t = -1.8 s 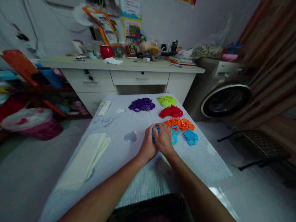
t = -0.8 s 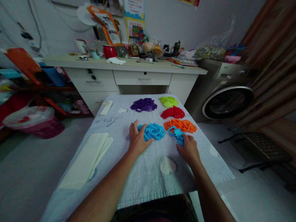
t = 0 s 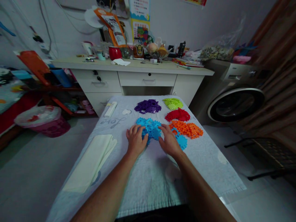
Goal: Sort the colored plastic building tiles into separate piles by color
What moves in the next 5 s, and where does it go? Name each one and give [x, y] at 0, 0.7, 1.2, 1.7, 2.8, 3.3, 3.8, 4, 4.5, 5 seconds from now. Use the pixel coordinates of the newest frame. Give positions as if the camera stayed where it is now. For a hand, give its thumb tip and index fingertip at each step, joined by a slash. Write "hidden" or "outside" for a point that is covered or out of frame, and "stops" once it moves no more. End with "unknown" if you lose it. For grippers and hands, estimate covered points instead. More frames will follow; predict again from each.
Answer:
large bunch of blue tiles: [150, 128] [155, 130] [153, 132] [150, 133] [141, 133] [144, 129] [143, 127] stops
bunch of orange tiles: [187, 129] [179, 127] [167, 127] [161, 130] [149, 134] [159, 135] [161, 134] stops
bunch of red tiles: [178, 115] [178, 115] [178, 115] [178, 115] [178, 115] [178, 115] [176, 117] [176, 117] [169, 123] [167, 128]
left hand: [147, 134]/[146, 128] [156, 143]/[157, 139] [152, 140]/[151, 131] [152, 138]/[149, 126] [133, 125]/[130, 120] [145, 131]/[143, 126] [145, 132]/[144, 127] [143, 131]/[142, 126] stops
right hand: [161, 137]/[158, 127] [181, 124]/[184, 125] [165, 126]/[165, 124] [165, 125]/[163, 122] [143, 124]/[141, 119] [160, 126]/[158, 125] unknown

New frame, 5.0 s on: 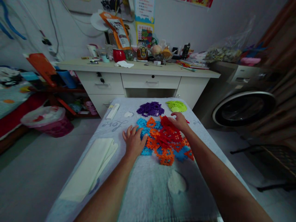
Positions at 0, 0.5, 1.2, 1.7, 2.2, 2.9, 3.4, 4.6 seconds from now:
bunch of orange tiles: [162, 144] [162, 144] [156, 148] [158, 146] [158, 146] [156, 147] [156, 141] [152, 146]
bunch of red tiles: [170, 133] [168, 139] [165, 142] [166, 138] [166, 140] [163, 137] [162, 131] [162, 131]
left hand: [146, 135]/[144, 130] [148, 136]/[146, 130] [136, 134]/[137, 126] [144, 136]/[142, 129] [141, 135]/[139, 127] [142, 134]/[141, 127] [142, 135]/[141, 128] [134, 129]/[131, 123]
right hand: [168, 119]/[169, 116] [163, 126]/[162, 121] [147, 136]/[143, 131] [164, 138]/[164, 124] [166, 139]/[165, 129] [162, 173]/[160, 142] [167, 146]/[163, 136] [143, 134]/[138, 132]

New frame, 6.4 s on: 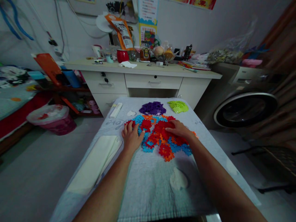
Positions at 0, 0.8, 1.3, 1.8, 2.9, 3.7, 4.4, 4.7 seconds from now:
large bunch of blue tiles: [145, 137] [140, 130] [142, 128] [143, 125] [143, 125] [142, 122] [140, 118] [140, 118]
bunch of red tiles: hidden [162, 139] [160, 136] [165, 134] [155, 131] [157, 133] [168, 137] [168, 137]
left hand: [142, 131]/[139, 125] [134, 130]/[136, 124] [135, 129]/[134, 124] [143, 131]/[141, 127] [137, 126]/[138, 125] stops

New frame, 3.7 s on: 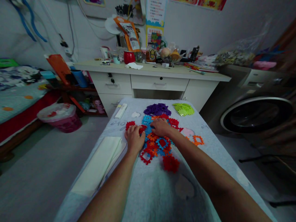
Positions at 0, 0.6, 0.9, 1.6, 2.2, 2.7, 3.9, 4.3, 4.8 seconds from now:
bunch of red tiles: [163, 136] [175, 141] stops
bunch of purple tiles: [157, 110] [156, 109] [154, 110] [153, 117] [155, 120] [156, 120] [153, 123] [153, 124] [157, 122]
right hand: [153, 129]/[152, 129] [159, 104]/[164, 99] [154, 107]/[158, 103] [150, 118]/[150, 118] [145, 113]/[150, 105] [155, 113]/[152, 108] [160, 115]/[156, 112] [161, 124]/[153, 122] [179, 111]/[182, 105]

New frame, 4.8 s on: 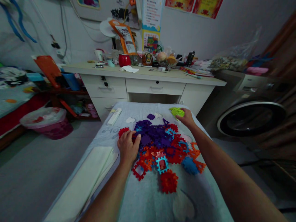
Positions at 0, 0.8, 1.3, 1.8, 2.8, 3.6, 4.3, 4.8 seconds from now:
bunch of lime green tiles: [178, 112] [177, 113] [178, 115] [156, 131] [161, 129] [161, 129] [149, 138] [157, 132]
right hand: [176, 116]/[179, 110] [177, 115]/[182, 111] [178, 118]/[178, 115] [153, 133]/[151, 126] [172, 113]/[180, 109] [181, 119]/[178, 114] [149, 150]/[144, 130] [165, 113]/[172, 107]

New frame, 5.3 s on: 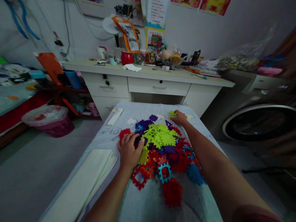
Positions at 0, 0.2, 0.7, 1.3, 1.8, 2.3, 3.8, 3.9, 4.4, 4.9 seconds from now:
bunch of purple tiles: [146, 127] [146, 127] [146, 127] [146, 127] [146, 127] [146, 127] [148, 137] [150, 140] [158, 141] [159, 140]
bunch of lime green tiles: [160, 136] [160, 136] [160, 136] [160, 136] [160, 136] [160, 136] [159, 131] [159, 130] [160, 127] [156, 124]
left hand: [142, 140]/[140, 136] [142, 139]/[140, 136] [142, 139]/[140, 136] [142, 139]/[140, 136] [142, 139]/[140, 137] [141, 139]/[140, 136] [145, 142]/[143, 136] [147, 144]/[145, 138] [153, 150]/[153, 143] [146, 143]/[148, 138]
right hand: [170, 117]/[174, 113] [172, 122]/[174, 117] [169, 116]/[170, 111] [177, 125]/[178, 119] [177, 127]/[177, 122] [175, 126]/[175, 123] [158, 155]/[154, 140] [162, 154]/[157, 139] [175, 142]/[167, 131] [170, 124]/[169, 115]

